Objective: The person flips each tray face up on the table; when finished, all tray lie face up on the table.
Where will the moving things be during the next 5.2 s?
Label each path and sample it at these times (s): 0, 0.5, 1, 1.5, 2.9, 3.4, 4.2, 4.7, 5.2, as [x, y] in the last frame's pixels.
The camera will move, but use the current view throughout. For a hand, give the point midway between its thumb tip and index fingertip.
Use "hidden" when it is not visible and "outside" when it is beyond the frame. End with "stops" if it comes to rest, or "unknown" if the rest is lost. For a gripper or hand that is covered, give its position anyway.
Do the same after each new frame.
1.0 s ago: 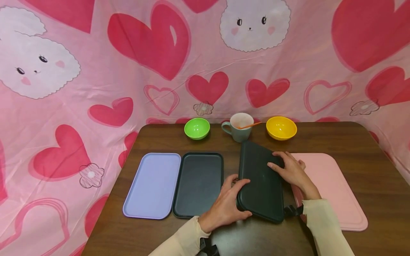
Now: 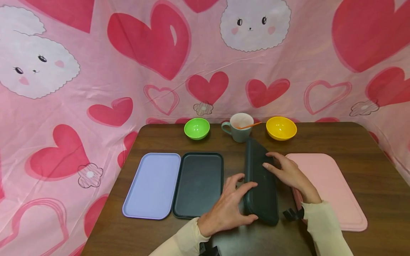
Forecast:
dark green tray: [261, 181] [263, 180] [266, 181] [268, 178] [269, 176] [267, 177] stops
left hand: [259, 203] [264, 205] [272, 207] [280, 209] [298, 212] [297, 212] [249, 188] stops
right hand: [267, 160] [266, 159] [268, 157] [272, 156] [281, 161] [281, 162] [281, 161] [283, 159] [284, 159]

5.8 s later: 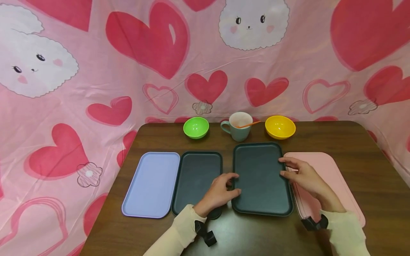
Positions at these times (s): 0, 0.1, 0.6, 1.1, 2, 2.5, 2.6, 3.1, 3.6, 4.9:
dark green tray: [261, 178] [261, 178] [257, 180] [250, 182] stops
left hand: [241, 186] [240, 186] [236, 188] [230, 189] [230, 191] [231, 191] [231, 191] [239, 186] [258, 191] [306, 212]
right hand: [281, 167] [280, 168] [277, 168] [271, 170] [270, 173] [270, 174] [270, 173] [290, 164] [312, 161] [337, 161]

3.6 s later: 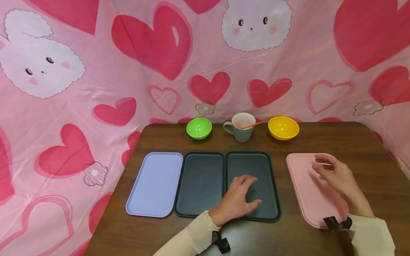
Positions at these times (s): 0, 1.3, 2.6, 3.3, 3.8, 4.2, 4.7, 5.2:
pink tray: [327, 189] [327, 189] [324, 189] [324, 187] [323, 183] [322, 181] stops
left hand: [261, 191] [309, 213] [318, 216] [317, 210] [314, 199] [316, 201] [320, 199] [326, 199]
right hand: [316, 162] [341, 162] [334, 162] [333, 164] [332, 164] [332, 166] [328, 169] [325, 170]

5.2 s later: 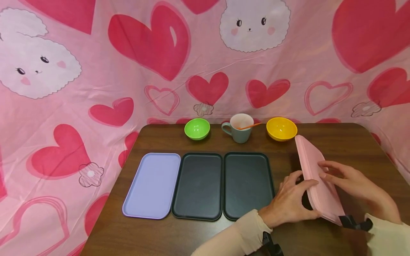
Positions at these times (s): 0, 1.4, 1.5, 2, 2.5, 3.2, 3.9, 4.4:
left hand: [324, 201] [342, 201] [346, 203] [354, 207] [353, 209] [307, 190] [301, 192] [306, 206]
right hand: [324, 171] [333, 169] [334, 170] [336, 170] [338, 171] [351, 174] [362, 178] [363, 186]

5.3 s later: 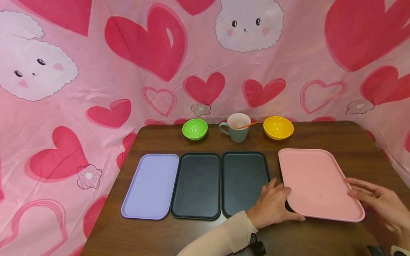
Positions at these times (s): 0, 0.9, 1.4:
pink tray: [318, 183] [305, 186] [303, 185]
left hand: [300, 211] [286, 216] [284, 216]
right hand: [353, 188] [334, 191] [330, 191]

